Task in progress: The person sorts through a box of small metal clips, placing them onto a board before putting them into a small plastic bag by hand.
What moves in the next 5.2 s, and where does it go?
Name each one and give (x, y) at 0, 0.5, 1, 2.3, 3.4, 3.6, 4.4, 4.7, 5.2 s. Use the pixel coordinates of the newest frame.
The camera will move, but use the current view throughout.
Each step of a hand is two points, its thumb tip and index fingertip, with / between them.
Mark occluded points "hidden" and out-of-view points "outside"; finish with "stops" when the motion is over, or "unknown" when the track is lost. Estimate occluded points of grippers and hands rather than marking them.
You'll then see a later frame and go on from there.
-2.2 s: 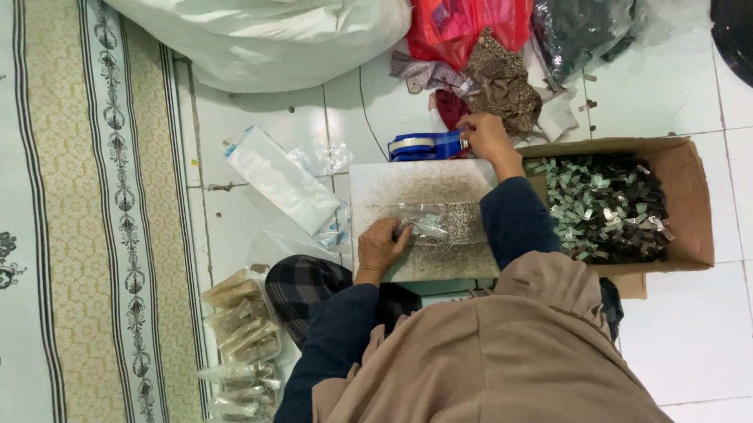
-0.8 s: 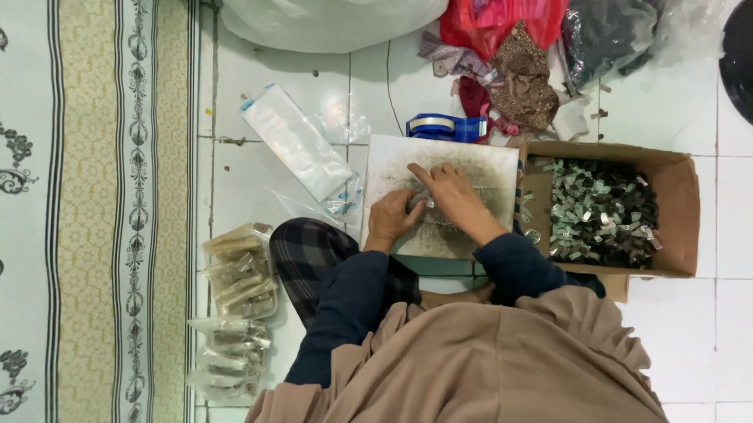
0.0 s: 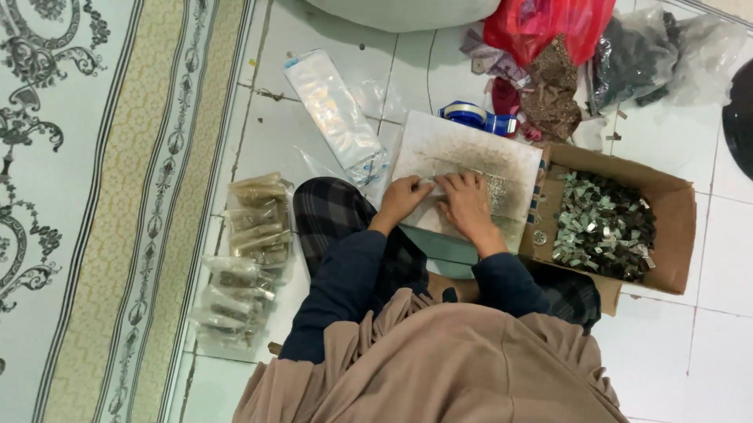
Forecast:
small clear plastic bag of metal parts: (434, 188) (382, 215) (301, 257) hidden hidden hidden hidden hidden hidden
brown patterned cloth: (551, 94) (551, 94) (551, 94) (551, 94) (537, 129) (537, 123) (540, 267) (565, 230) (493, 231)
left hand: (432, 185)/(420, 195) (373, 221)/(365, 208) (292, 255)/(285, 250) (319, 231)/(317, 215) (434, 235)/(443, 228) (430, 239)/(440, 233) (580, 253)/(552, 256) (569, 248)/(554, 223) (481, 210)/(483, 215)
right hand: (440, 205)/(437, 178) (381, 221)/(385, 219) (300, 254)/(291, 222) (359, 195)/(358, 179) (529, 166)/(532, 159) (541, 149)/(544, 146) (572, 247)/(569, 249) (556, 260)/(538, 240) (520, 268)/(494, 240)

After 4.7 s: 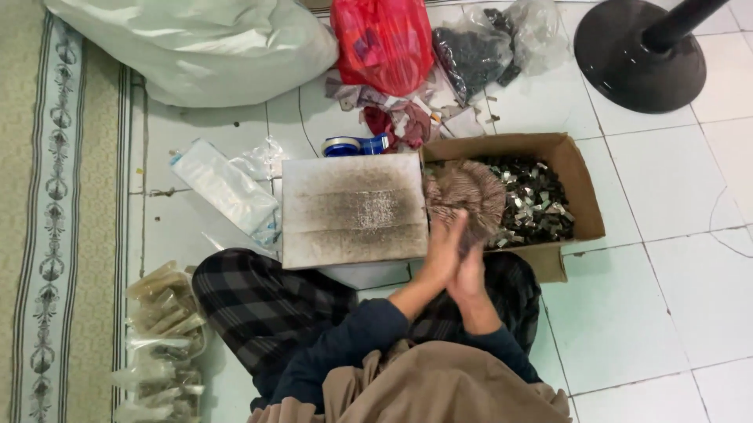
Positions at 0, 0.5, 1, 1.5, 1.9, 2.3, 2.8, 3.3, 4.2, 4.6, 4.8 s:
brown patterned cloth: (466, 200) (418, 229) (411, 234) (426, 165) (445, 86) stops
bunch of long flat metal pieces: hidden hidden hidden hidden hidden hidden (437, 211) (454, 183) (350, 198) stops
left hand: (466, 214)/(454, 198) (395, 215)/(404, 219) (399, 223)/(403, 205) (374, 223)/(377, 210) (377, 227)/(381, 217) (431, 209)/(435, 206) (436, 207)/(436, 202) (465, 184)/(460, 179) (406, 185)/(407, 173) (436, 207)/(435, 206) (434, 208)/(435, 210)
right hand: (463, 230)/(447, 219) (444, 252)/(420, 237) (414, 248)/(407, 249) (426, 154)/(431, 149) (472, 141)/(474, 136) (457, 212)/(453, 199) (455, 206)/(446, 199) (474, 187)/(475, 181) (439, 185)/(436, 178) (455, 208)/(450, 201) (452, 212)/(448, 204)

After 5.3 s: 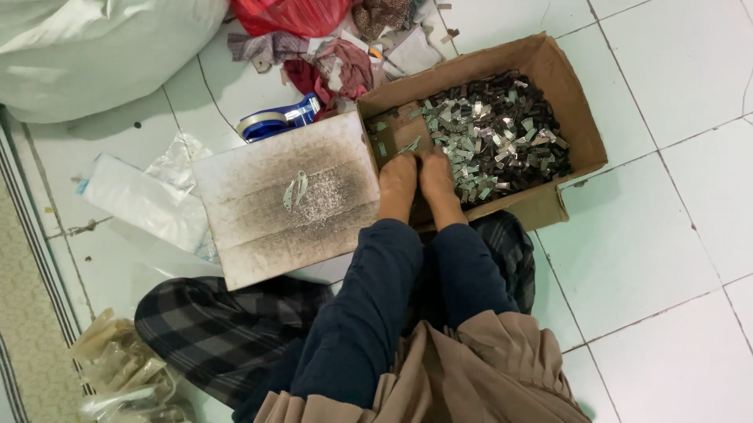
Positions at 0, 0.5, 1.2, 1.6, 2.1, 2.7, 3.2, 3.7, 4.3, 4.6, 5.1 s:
few curved metal pieces: hidden (405, 141) (300, 196) (268, 216) (274, 223) stops
shiny flat metal pieces with holes: hidden hidden hidden hidden hidden hidden (426, 150) (426, 139) (422, 143) (428, 141) (343, 181)
left hand: (399, 162)/(406, 168) (413, 140)/(409, 134) (311, 201)/(306, 195) (278, 207)/(269, 194) (395, 183)/(388, 168) (393, 185)/(398, 188) (392, 188)/(393, 187) (396, 197)/(394, 182) (394, 192)/(394, 172) (408, 182)/(408, 160) (296, 188)/(294, 170)
right hand: (425, 160)/(419, 150) (421, 166)/(419, 156) (397, 171)/(398, 154) (319, 199)/(312, 193) (417, 166)/(398, 149) (414, 165)/(411, 164) (416, 149)/(422, 140) (423, 149)/(432, 131) (419, 153)/(424, 134) (426, 152)/(433, 133) (345, 188)/(342, 161)

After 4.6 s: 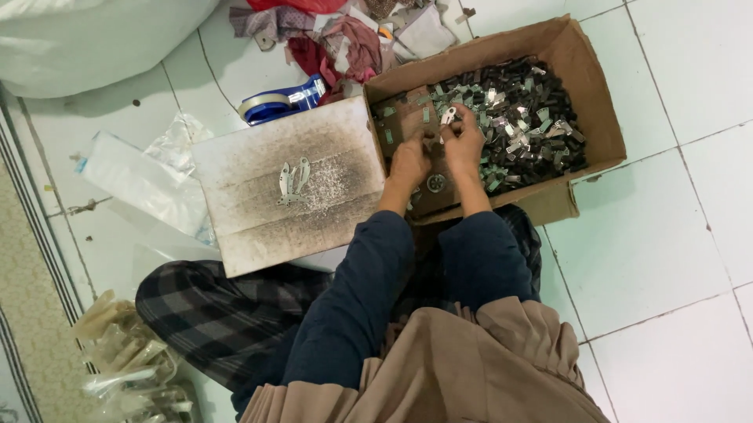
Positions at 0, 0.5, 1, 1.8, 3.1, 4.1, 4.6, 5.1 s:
round spoked metal disc: (437, 182) (437, 182) (437, 188) (438, 198) (430, 166) (302, 207) stops
shiny flat metal pieces with holes: (448, 116) (359, 159) (292, 190) stops
left hand: (425, 160)/(426, 136) (311, 166)/(309, 147) (363, 162)/(371, 148) (411, 195)/(409, 191) (429, 146)/(425, 145) (413, 185)/(422, 167) (419, 218)/(416, 228) (420, 216)/(413, 223)
right hand: (446, 128)/(454, 108) (361, 166)/(359, 138) (405, 147)/(400, 137) (446, 188)/(441, 182) (442, 170)/(443, 164) (458, 166)/(453, 157) (464, 182)/(468, 164) (487, 149)/(488, 142)

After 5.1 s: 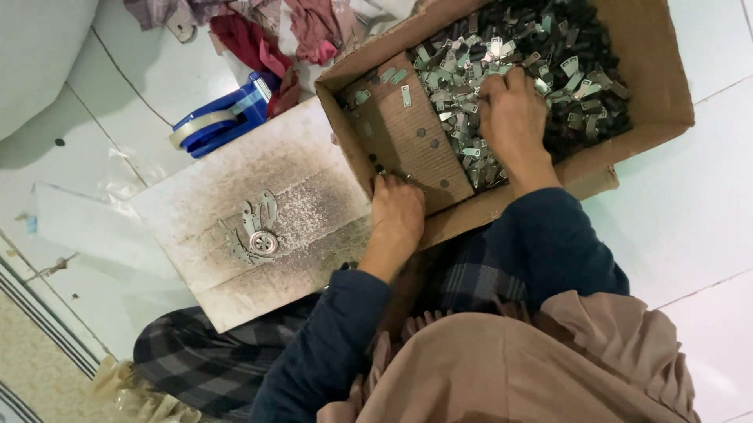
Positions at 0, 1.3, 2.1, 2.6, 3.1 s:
left hand: (410, 199)/(405, 206) (410, 189)/(413, 199) (411, 186)/(417, 197) (412, 181)/(418, 202) (416, 181)/(423, 199)
right hand: (487, 103)/(488, 93) (385, 116)/(369, 90) (479, 80)/(479, 67) (490, 84)/(501, 74) (530, 101)/(535, 90)

